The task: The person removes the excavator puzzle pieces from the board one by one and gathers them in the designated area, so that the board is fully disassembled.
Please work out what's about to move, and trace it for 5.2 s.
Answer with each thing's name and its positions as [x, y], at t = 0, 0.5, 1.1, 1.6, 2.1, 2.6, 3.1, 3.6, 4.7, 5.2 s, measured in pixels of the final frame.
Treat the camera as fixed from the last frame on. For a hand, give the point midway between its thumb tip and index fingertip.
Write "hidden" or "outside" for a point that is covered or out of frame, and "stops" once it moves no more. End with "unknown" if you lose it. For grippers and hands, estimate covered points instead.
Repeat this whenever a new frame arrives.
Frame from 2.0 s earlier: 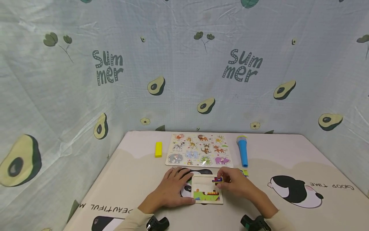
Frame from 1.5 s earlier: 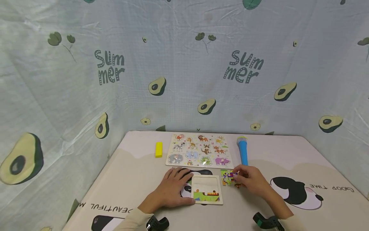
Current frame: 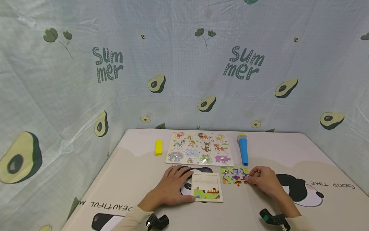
green and blue corner jigsaw piece: [198, 194] [198, 194] [198, 194] [198, 194] [198, 194] [198, 193] [198, 192] [199, 191] [229, 190] [227, 189]
right hand: [246, 178] [246, 179] [245, 178] [238, 174] [208, 185] [195, 193] [195, 192] [198, 187] [226, 183] [227, 185]

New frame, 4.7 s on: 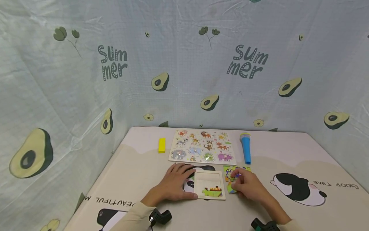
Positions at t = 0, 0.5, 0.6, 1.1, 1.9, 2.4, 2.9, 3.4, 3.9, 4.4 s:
green and orange edge jigsaw piece: [209, 192] [209, 192] [209, 192] [209, 192] [208, 192] [209, 192] [210, 190] [225, 184] [241, 184] [240, 187]
right hand: [229, 181] [230, 183] [230, 183] [229, 182] [208, 192] [208, 192] [209, 189] [223, 180] [238, 182] [241, 185]

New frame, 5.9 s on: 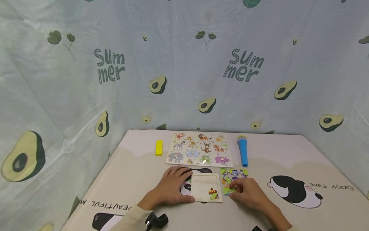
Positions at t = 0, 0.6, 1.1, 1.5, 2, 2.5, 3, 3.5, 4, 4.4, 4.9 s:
green and orange corner jigsaw piece: [213, 194] [213, 194] [213, 194] [213, 194] [213, 193] [213, 193] [218, 191] [243, 185] [249, 190] stops
right hand: [227, 193] [227, 192] [226, 191] [227, 187] [211, 193] [209, 196] [215, 188] [241, 182] [247, 187] [247, 188] [248, 191]

